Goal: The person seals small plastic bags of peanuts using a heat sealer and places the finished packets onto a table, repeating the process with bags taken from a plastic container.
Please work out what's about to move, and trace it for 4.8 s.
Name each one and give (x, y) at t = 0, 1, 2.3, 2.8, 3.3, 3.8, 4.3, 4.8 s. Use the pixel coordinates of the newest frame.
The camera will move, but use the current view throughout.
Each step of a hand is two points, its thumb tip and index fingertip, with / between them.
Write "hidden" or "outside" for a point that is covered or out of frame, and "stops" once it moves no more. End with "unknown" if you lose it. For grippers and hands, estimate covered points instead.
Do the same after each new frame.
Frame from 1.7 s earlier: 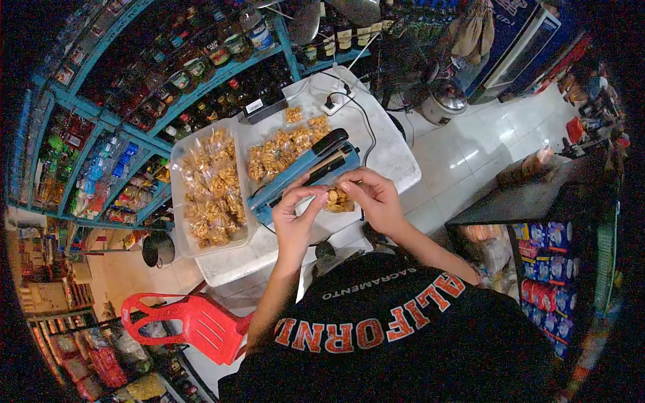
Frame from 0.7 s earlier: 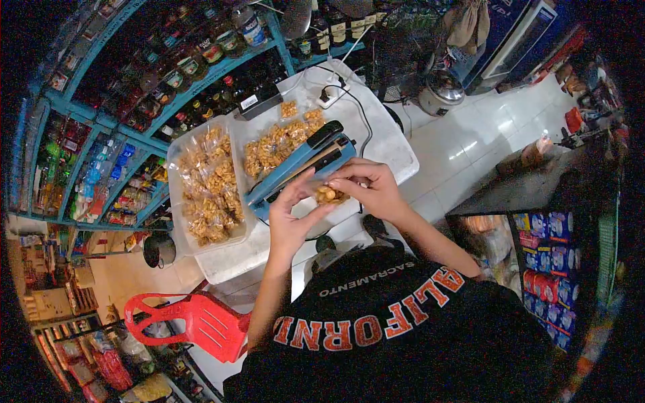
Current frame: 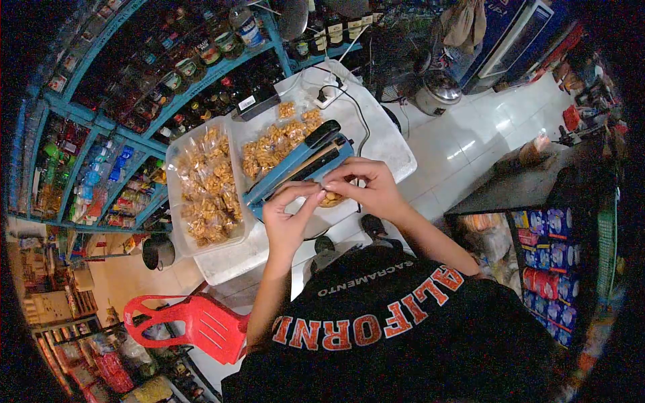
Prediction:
small clear bag of peanuts: (330, 196) (330, 200) (326, 171) stops
left hand: (324, 197)/(318, 186) (311, 192)/(310, 187) (286, 142)/(289, 138) (298, 154)/(302, 149) (295, 158)/(300, 154) (295, 157)/(297, 151) (294, 155)/(297, 150) (296, 157)/(295, 155)
right hand: (332, 190)/(327, 182) (337, 184)/(338, 182) (328, 160)/(329, 160) (326, 155)/(326, 157) (326, 156)/(330, 152) (326, 154)/(336, 150) (318, 98)/(324, 81) (324, 110)/(328, 105)

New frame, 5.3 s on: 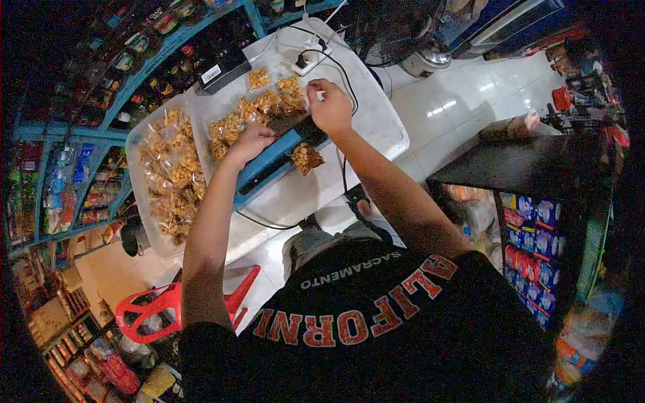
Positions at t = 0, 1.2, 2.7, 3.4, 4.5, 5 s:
left hand: (273, 140)/(273, 136) (308, 110)/(299, 110) stops
right hand: (311, 87)/(314, 83) (289, 95)/(305, 99) (297, 92)/(302, 96) stops

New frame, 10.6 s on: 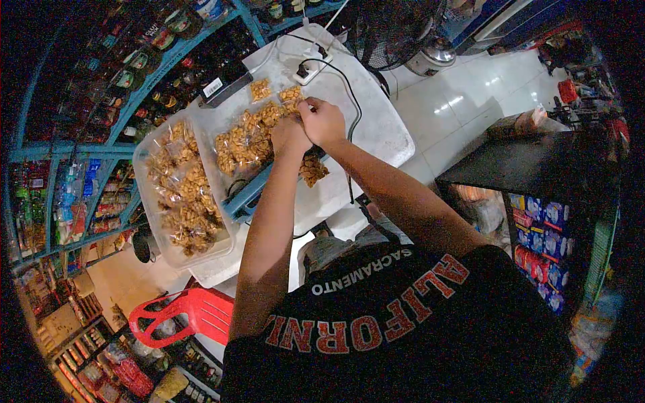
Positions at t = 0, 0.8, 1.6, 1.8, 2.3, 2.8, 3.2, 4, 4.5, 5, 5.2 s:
small clear bag of peanuts: (312, 169) (312, 169) (311, 170) (310, 169) (306, 165) (309, 166) (308, 165) (369, 164) (400, 219) (400, 239) (400, 235)
blue heat sealer with black handle: (279, 174) (280, 173) (287, 181) (289, 180) (296, 188) (289, 175) stops
left hand: (312, 125)/(300, 123) (313, 120)/(301, 121) (335, 131)/(324, 119) (335, 137)/(325, 121) (316, 130)/(310, 117) (269, 161)/(275, 152) (275, 154)/(279, 150) (270, 134)/(265, 120) (367, 224)/(365, 207) (379, 258)/(373, 252) (382, 280)/(380, 271)
right hand: (304, 103)/(306, 106) (316, 110)/(326, 96) (319, 178)/(313, 184) (319, 171)/(315, 179) (315, 171)/(312, 173) (316, 174)/(315, 177) (316, 172)/(314, 175) (381, 178)/(371, 176) (407, 239)/(396, 219) (404, 260)/(398, 234) (413, 268)/(405, 240)

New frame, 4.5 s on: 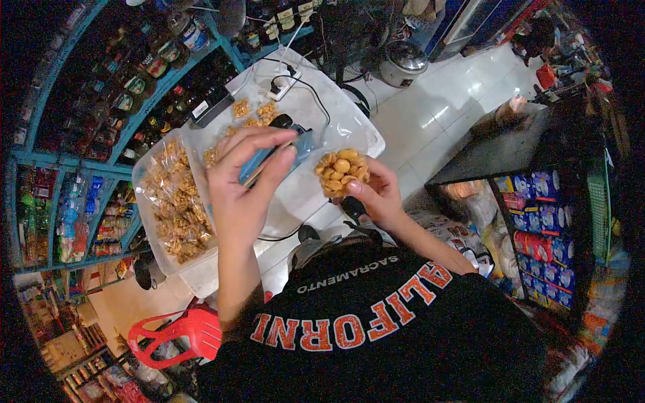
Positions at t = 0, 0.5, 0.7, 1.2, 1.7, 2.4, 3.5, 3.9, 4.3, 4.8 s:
small clear bag of peanuts: (340, 169) (338, 180) (342, 182) (342, 189) (341, 188) (338, 189) (326, 182) (325, 178) (317, 176) (317, 179)
left hand: (289, 151)/(286, 138) (292, 165)/(286, 160) (301, 189)/(294, 175) (309, 200)/(302, 189) (314, 206)/(301, 183) (315, 201)/(299, 186) (307, 166)/(299, 153) (312, 157)/(311, 147) (218, 127)/(221, 121) (221, 161)/(217, 143)
right hand: (347, 182)/(337, 170) (343, 198)/(336, 177) (349, 199)/(339, 177) (348, 210)/(339, 188) (348, 208)/(339, 186) (343, 211)/(334, 186) (330, 202)/(322, 177) (326, 199)/(320, 175) (328, 198)/(320, 174) (329, 200)/(319, 179)

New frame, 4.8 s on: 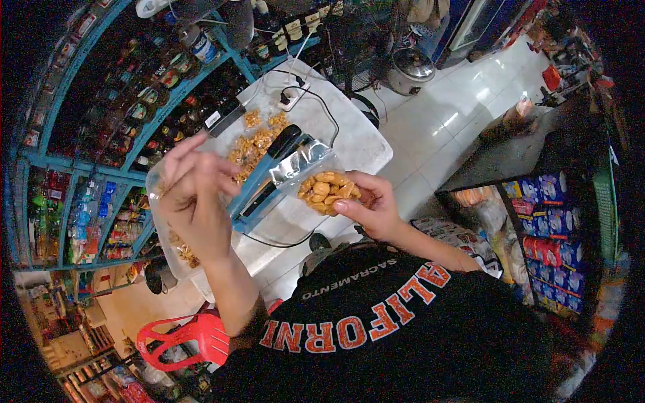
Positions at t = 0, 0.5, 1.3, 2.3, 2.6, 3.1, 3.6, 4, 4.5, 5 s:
small clear bag of peanuts: (324, 186) (227, 133) hidden hidden hidden hidden hidden hidden hidden hidden
small clear bag of peanuts: hidden hidden hidden hidden (201, 231) (180, 238) (244, 196) (257, 194) (270, 199) (275, 191)
left hand: (235, 169)/(231, 153) (216, 130)/(211, 130) (169, 190)/(169, 192) (212, 220)/(207, 217) (209, 222)/(206, 220) (176, 229)/(177, 229) (232, 213)/(227, 213) (248, 206)/(236, 202) (256, 194)/(249, 183) (265, 200)/(242, 175)
right hand: (334, 205)/(325, 186) (341, 173)/(333, 160) (327, 179)/(320, 174) (301, 199)/(297, 194) (303, 199)/(299, 194) (275, 217)/(268, 197) (255, 196)/(248, 169) (262, 181)/(256, 173) (271, 183)/(265, 178) (278, 177)/(273, 172)

